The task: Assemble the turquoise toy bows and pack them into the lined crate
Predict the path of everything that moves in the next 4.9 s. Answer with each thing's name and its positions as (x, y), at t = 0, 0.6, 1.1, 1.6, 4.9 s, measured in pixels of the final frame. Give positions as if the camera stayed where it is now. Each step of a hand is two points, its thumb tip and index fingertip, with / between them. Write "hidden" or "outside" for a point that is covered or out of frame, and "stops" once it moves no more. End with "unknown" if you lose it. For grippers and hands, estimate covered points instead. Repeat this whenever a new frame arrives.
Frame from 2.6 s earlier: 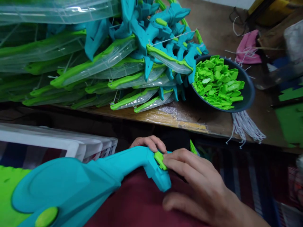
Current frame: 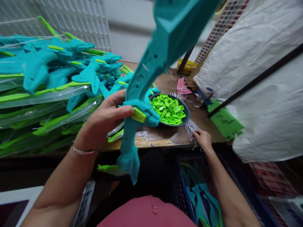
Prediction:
turquoise toy bow: (134, 110) (153, 161) (143, 177) (133, 171) (144, 166)
small green plastic clip: (139, 115) (152, 170) (137, 187) (129, 180) (143, 172)
white bowstring: hidden (173, 141) (163, 160) (164, 158) (198, 148)
left hand: (135, 107)/(138, 100) (156, 162)/(154, 161) (145, 182)/(144, 179) (134, 174)/(135, 172) (61, 157)/(77, 158)
right hand: (194, 132)/(193, 134) (159, 171)/(159, 176) (179, 134)/(178, 133) (184, 133)/(183, 133) (203, 146)/(201, 150)

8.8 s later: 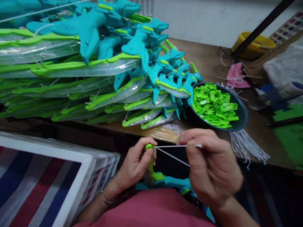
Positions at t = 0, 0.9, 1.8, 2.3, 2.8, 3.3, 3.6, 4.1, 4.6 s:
turquoise toy bow: (180, 184) (166, 177) (163, 173) (163, 173) (162, 174) (161, 173) (161, 173) (163, 174) (168, 177)
white bowstring: (173, 151) (201, 175) (200, 175) (200, 175) (199, 176) (196, 175) (196, 175) (205, 178) (158, 154)
left hand: (152, 149)/(157, 145) (152, 150)/(154, 151) (150, 141)/(150, 150) (152, 144)/(152, 149) (151, 143)/(150, 149) (152, 144)/(151, 148) (152, 144)/(152, 148) (151, 144)/(150, 150) (151, 142)/(149, 152)
right hand: (189, 148)/(189, 150) (156, 147)/(158, 154) (157, 147)/(152, 147) (157, 144)/(156, 143) (157, 146)/(151, 145) (160, 143)/(156, 146) (160, 144)/(156, 146) (154, 147)/(151, 146) (163, 149)/(162, 153)

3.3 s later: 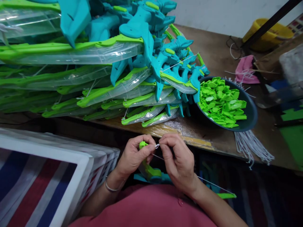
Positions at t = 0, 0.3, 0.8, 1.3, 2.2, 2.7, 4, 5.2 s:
turquoise toy bow: (165, 180) (165, 180) (167, 181) (172, 184) (177, 188) (261, 202) (190, 57) (216, 70)
white bowstring: (201, 178) (201, 178) (210, 183) (159, 154) (161, 156) (145, 135) hidden (194, 58)
left hand: (154, 146)/(153, 150) (155, 145)/(154, 149) (153, 145)/(152, 152) (153, 144)/(151, 153) (155, 147)/(152, 156) (144, 132)/(149, 142) (171, 114)/(172, 105) (170, 137)/(166, 133)
right hand: (164, 145)/(160, 149) (164, 147)/(160, 149) (157, 150)/(154, 148) (167, 152)/(166, 156) (172, 155)/(169, 161) (150, 179)/(155, 157) (173, 89)/(169, 75) (228, 126)/(221, 129)

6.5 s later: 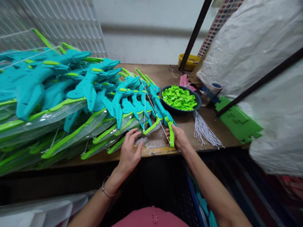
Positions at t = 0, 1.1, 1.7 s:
white bowstring: (154, 108) (146, 107) (146, 107)
left hand: (142, 142)/(142, 133) (129, 153)/(132, 151) (131, 149)/(132, 148)
right hand: (170, 123)/(170, 126) (179, 125)/(180, 124) (179, 127)/(178, 125)

